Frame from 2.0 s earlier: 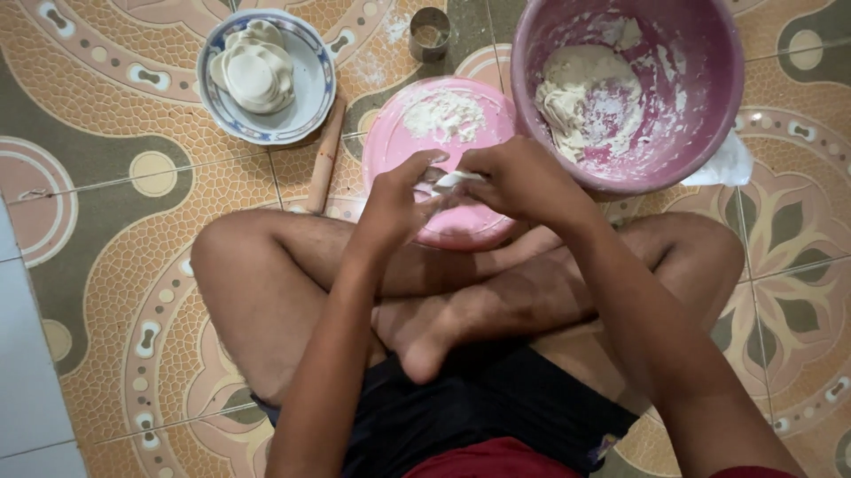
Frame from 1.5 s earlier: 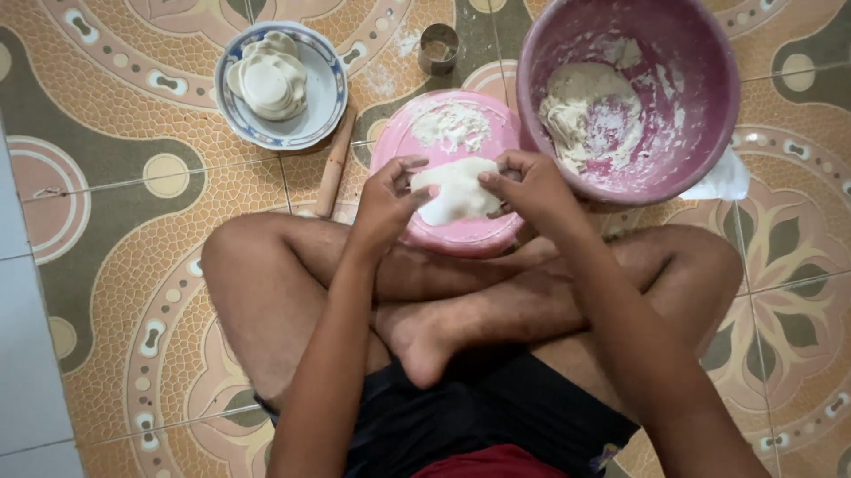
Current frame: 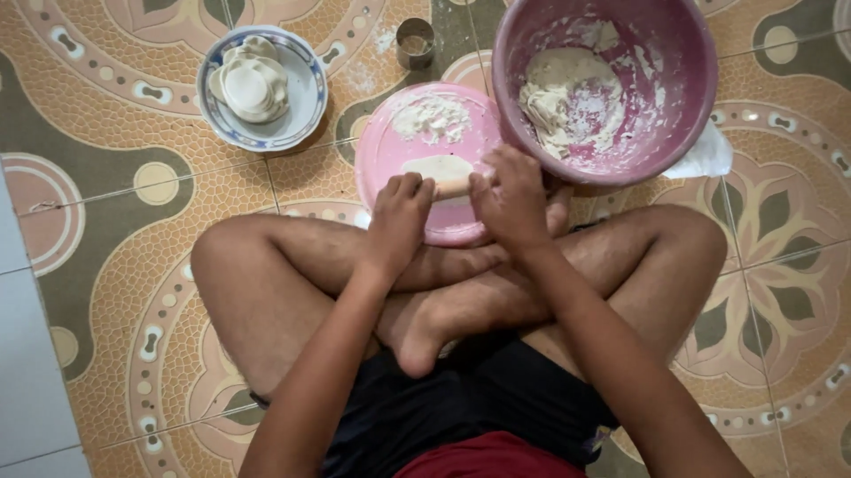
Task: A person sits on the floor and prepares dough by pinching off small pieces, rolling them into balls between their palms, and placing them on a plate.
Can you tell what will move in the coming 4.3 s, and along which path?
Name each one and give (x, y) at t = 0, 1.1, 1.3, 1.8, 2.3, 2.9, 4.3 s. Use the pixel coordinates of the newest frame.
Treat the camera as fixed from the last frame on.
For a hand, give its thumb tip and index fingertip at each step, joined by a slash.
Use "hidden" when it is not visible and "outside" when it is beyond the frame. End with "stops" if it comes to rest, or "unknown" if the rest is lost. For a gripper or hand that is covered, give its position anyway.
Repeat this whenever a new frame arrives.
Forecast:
wooden rolling pin: (449, 187) (436, 176) (431, 158) (437, 196) (438, 205) (426, 167) (355, 174)
flat sheet of dough: (437, 173) (442, 187) (435, 183) (436, 170) (436, 174) (430, 198) (441, 189)
left hand: (438, 202)/(433, 188) (423, 148)/(386, 111) (416, 131)/(383, 84) (430, 173)/(392, 125) (433, 180)/(393, 138) (412, 120)/(376, 82) (372, 182)/(365, 170)
right hand: (470, 176)/(481, 161) (460, 170)/(476, 124) (449, 141)/(473, 94) (462, 193)/(469, 139) (458, 199)/(468, 149) (435, 128)/(463, 88) (511, 171)/(505, 138)

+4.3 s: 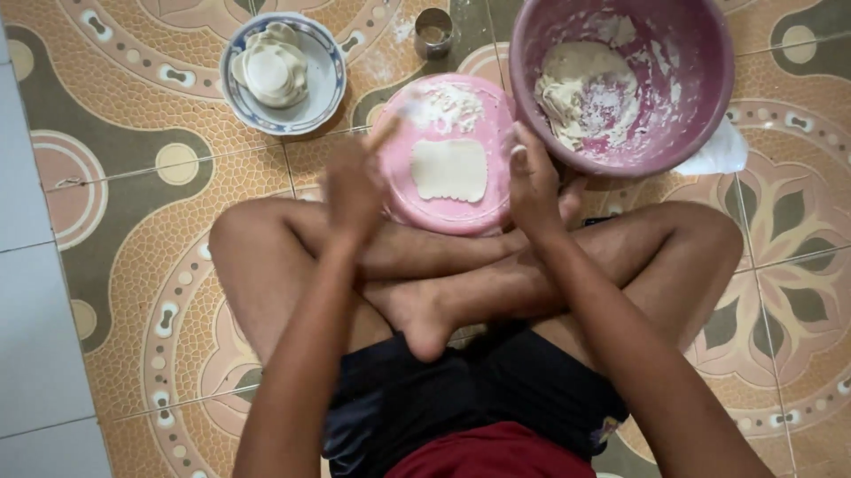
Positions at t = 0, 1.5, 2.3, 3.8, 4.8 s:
wooden rolling pin: (363, 151) (330, 133) stops
left hand: (380, 161)/(373, 149) (429, 158)/(424, 146) (426, 156)/(426, 149) (422, 168)/(422, 162) (411, 174)/(413, 163)
right hand: (520, 153)/(515, 121) (458, 160)/(463, 146) (456, 168)/(455, 151) (461, 174)/(458, 162) (457, 177)/(456, 166)

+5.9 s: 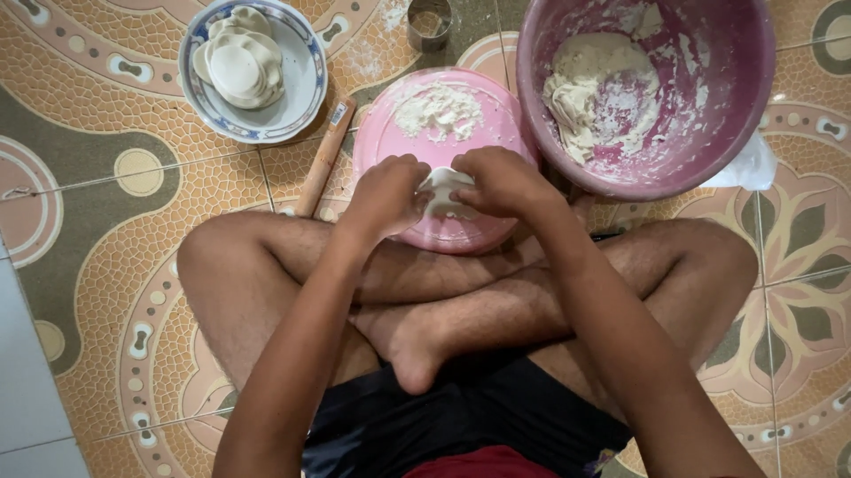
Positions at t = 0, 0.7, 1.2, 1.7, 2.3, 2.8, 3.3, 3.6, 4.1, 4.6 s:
round metal cutter: (429, 24) (429, 24) (429, 24) (429, 24) (429, 24) (429, 24) (439, 22) (443, 92) (450, 189) (443, 190)
left hand: (425, 197)/(421, 189) (426, 202)/(428, 191) (425, 203)/(425, 197) (425, 202)/(433, 200) (408, 185)/(409, 167) (416, 181)/(403, 157) (419, 157)/(405, 144) (415, 162)/(409, 154) (416, 169)/(420, 169) (422, 174)/(425, 165)
right hand: (461, 196)/(458, 178) (464, 199)/(457, 180) (463, 195)/(455, 185) (465, 204)/(465, 193) (471, 173)/(482, 165) (461, 135)/(479, 131) (424, 53)/(456, 4) (433, 118)/(452, 58) (441, 210)/(457, 158) (430, 212)/(446, 161)

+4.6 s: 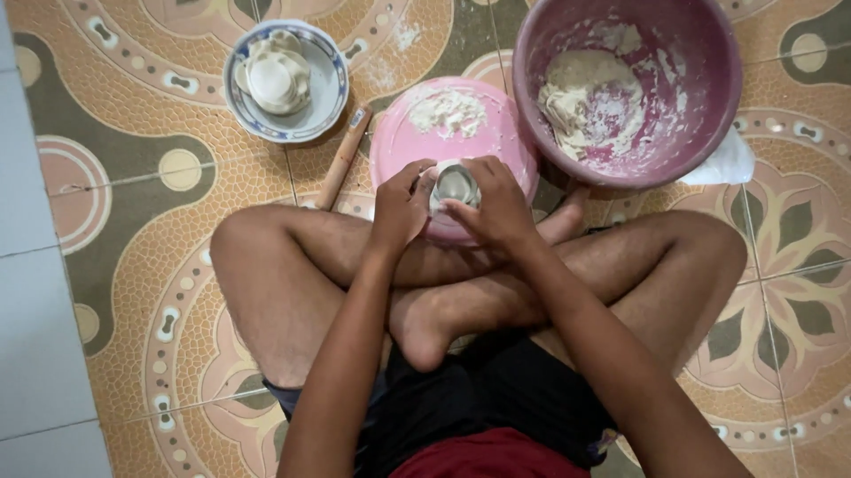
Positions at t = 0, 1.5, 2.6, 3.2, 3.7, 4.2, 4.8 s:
round metal cutter: (455, 187) (442, 24) (429, 47) stops
flat sheet of dough: (445, 194) (445, 194) (461, 192) (464, 210) (468, 211) (478, 201) (577, 139)
left hand: (436, 174)/(438, 166) (421, 164)/(415, 145) (434, 171)/(431, 168) (444, 221)/(425, 202) (457, 219)/(455, 204) (474, 209)/(464, 184) (569, 145)/(563, 127)
right hand: (442, 210)/(458, 164) (425, 41)/outside (477, 172)/(483, 161) (482, 212)/(487, 194) (468, 205)/(466, 201) (486, 210)/(485, 189) (573, 155)/(571, 145)

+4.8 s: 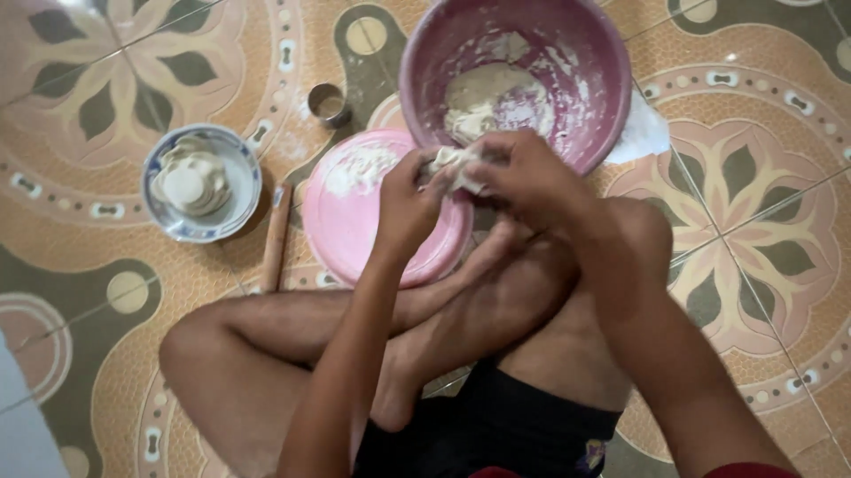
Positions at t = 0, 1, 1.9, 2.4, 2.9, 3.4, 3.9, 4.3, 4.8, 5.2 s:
flat sheet of dough: (455, 167) (472, 171) stops
small round dough disc: hidden hidden (382, 256) (318, 249) (164, 206) (145, 208) (173, 195) stops
small ragged lump of dough: hidden hidden hidden hidden hidden hidden hidden (471, 146) (476, 125) (433, 103)
left hand: (456, 172)/(447, 156) (451, 151)/(440, 141) (391, 265)/(373, 241) (305, 258)/(296, 246) (152, 207)/(128, 193) (169, 220)/(144, 210) (414, 166)/(404, 147) (468, 156)/(464, 139) (474, 136)/(467, 148) (429, 106)/(433, 108)
right hand: (459, 182)/(458, 171) (493, 136)/(496, 125) (396, 252)/(396, 242) (335, 242)/(339, 232) (171, 199)/(189, 198) (211, 214)/(232, 207) (485, 148)/(490, 141) (475, 194)/(483, 177) (474, 130)/(483, 133) (481, 112)/(485, 93)

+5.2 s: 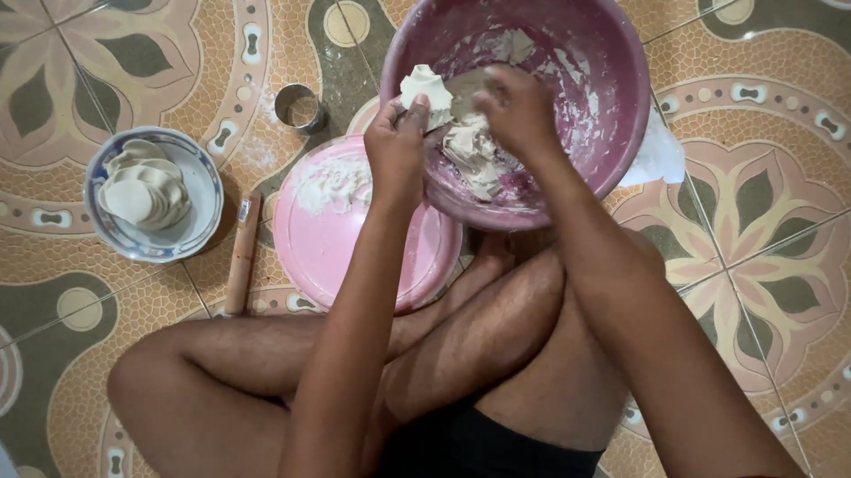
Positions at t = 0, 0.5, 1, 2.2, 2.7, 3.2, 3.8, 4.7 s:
small ragged lump of dough: (425, 93) (432, 95) (434, 108) (433, 113) (433, 111) (437, 113) (475, 127) (478, 138)
left hand: (421, 97)/(426, 97) (429, 111)/(422, 98) (432, 119)/(424, 106) (429, 124)/(427, 112) (429, 125)/(424, 111) (432, 126)/(430, 115) (461, 135)/(468, 124) (477, 149)/(477, 132)
right hand: (482, 97)/(486, 74) (469, 113)/(455, 89) (464, 118)/(460, 101) (475, 97)/(481, 100) (472, 105)/(475, 107) (486, 116)/(468, 100) (505, 127)/(504, 108) (496, 160)/(496, 125)

